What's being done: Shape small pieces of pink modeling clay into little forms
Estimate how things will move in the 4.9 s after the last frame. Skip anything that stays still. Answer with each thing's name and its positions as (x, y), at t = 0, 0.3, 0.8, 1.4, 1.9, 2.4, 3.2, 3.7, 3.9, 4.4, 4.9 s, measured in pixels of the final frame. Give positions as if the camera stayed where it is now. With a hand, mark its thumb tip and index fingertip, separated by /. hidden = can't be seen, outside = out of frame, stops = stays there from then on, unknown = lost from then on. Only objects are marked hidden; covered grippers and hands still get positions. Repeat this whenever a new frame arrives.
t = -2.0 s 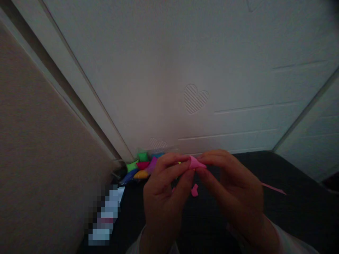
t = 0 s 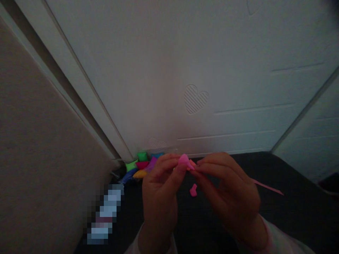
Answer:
pink trumpet-shaped clay piece: (185, 162) (192, 164) (191, 164) (191, 164) (190, 164) (189, 163) (183, 161) (191, 166) (195, 165) (193, 167) (189, 165)
left hand: (185, 163)/(188, 161) (190, 168)/(191, 162) (190, 165)/(193, 163) (190, 165)/(192, 162) (190, 166)/(190, 163) (187, 165)/(189, 163) (182, 162)/(184, 159) (186, 169)/(190, 165) (191, 174)/(196, 167) (189, 174)/(194, 167) (185, 173)/(191, 167)

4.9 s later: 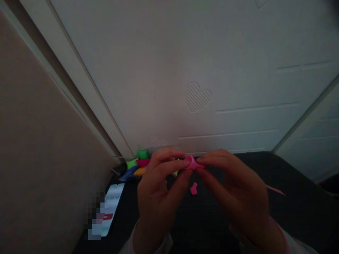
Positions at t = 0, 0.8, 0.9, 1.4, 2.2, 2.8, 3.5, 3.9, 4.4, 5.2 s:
pink trumpet-shaped clay piece: (192, 163) (187, 159) (178, 152) (191, 159) (198, 163) (199, 168) (200, 169) (196, 167) (200, 171) (197, 169)
left hand: (188, 171)/(194, 165) (182, 164)/(184, 159) (178, 156)/(177, 153) (187, 156)/(188, 163) (194, 171)/(201, 171) (197, 170)/(200, 165) (199, 171)/(200, 168) (198, 168)/(196, 167) (193, 167)/(197, 167) (193, 168)/(198, 164)
right hand: (198, 171)/(196, 167) (200, 169)/(198, 164) (202, 167)/(201, 159) (195, 166)/(194, 159) (200, 168)/(199, 164) (203, 170)/(198, 165) (205, 173)/(200, 174) (204, 175)/(197, 173) (205, 174)/(200, 170) (203, 175)/(201, 174)

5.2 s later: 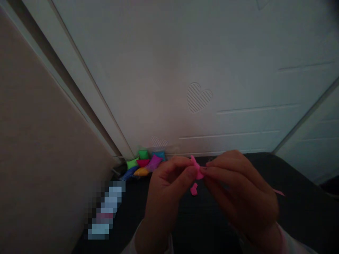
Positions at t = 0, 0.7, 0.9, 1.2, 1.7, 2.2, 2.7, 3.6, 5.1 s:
left hand: (193, 168)/(198, 164) (192, 166)/(200, 163) (194, 167)/(203, 165) (196, 167)/(201, 167) (197, 169)/(202, 171) (197, 171)/(202, 172) (196, 171)/(202, 174) (199, 173)/(199, 168) (199, 173)/(192, 163)
right hand: (203, 175)/(201, 174) (205, 173)/(202, 172) (207, 173)/(204, 173) (206, 174)/(203, 174) (207, 176)/(201, 177) (208, 175)/(202, 179) (207, 174)/(202, 171) (205, 172)/(200, 171) (201, 172)/(199, 167)

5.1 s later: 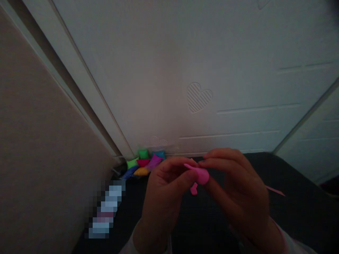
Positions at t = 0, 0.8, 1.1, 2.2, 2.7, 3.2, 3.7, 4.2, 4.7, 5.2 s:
pink trumpet-shaped clay piece: (201, 175) (201, 178) (202, 179) (209, 186) (210, 188) (210, 190) (210, 191) (206, 186) (206, 175) (203, 173)
left hand: (199, 173)/(193, 163) (201, 174)/(199, 170) (202, 177)/(199, 172) (209, 190)/(202, 182) (210, 197)/(205, 185) (212, 205)/(211, 189) (213, 204)/(210, 192) (210, 200)/(196, 193) (188, 174)/(192, 168) (187, 173)/(189, 173)
right hand: (201, 172)/(199, 167) (202, 176)/(200, 175) (201, 176)/(199, 177) (199, 185)/(204, 187) (202, 192)/(206, 189) (202, 198)/(208, 194) (199, 196)/(204, 195) (204, 188)/(199, 190) (198, 174)/(200, 177) (200, 174)/(201, 174)

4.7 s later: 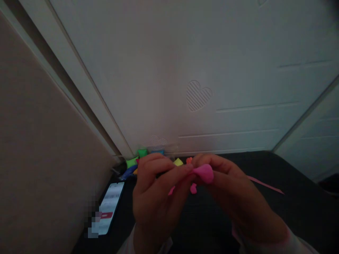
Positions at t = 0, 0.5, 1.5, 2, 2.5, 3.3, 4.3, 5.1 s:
pink trumpet-shaped clay piece: (205, 174) (202, 172) (204, 160) (197, 163) (192, 164) (193, 164) (187, 161) (193, 159)
left hand: (187, 173)/(191, 167) (186, 172)/(188, 172) (187, 165)/(192, 157) (191, 163)/(196, 162) (189, 161)/(192, 158) (190, 162)/(192, 161) (182, 153)/(187, 156) (188, 157)/(187, 151)
right hand: (197, 173)/(199, 176) (199, 173)/(200, 172) (202, 161)/(204, 157) (200, 169)/(197, 166) (196, 167)/(197, 162) (199, 167)/(196, 168) (206, 168)/(200, 153) (197, 166)/(194, 163)

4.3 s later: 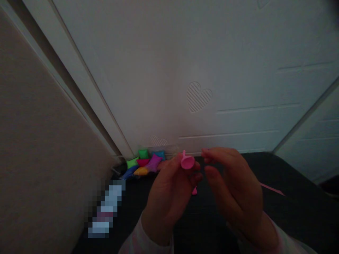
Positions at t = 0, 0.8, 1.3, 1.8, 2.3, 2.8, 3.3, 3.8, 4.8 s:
pink trumpet-shaped clay piece: (187, 162) (193, 160) (195, 165) (193, 165) (192, 166) (196, 165) (196, 164) (195, 163) (194, 162)
left hand: (183, 153)/(188, 157) (188, 158)/(188, 152) (196, 167)/(190, 163) (192, 166)/(187, 161) (190, 164)/(188, 161) (192, 162)/(189, 160) (193, 162)/(190, 162) (192, 161)/(190, 162) (191, 159)/(192, 163)
right hand: (206, 169)/(200, 155) (198, 167)/(194, 163) (199, 174)/(196, 173) (198, 172)/(195, 170) (196, 174)/(194, 171) (197, 171)/(194, 169) (197, 170)/(195, 168) (196, 167)/(194, 165) (197, 167)/(192, 165)

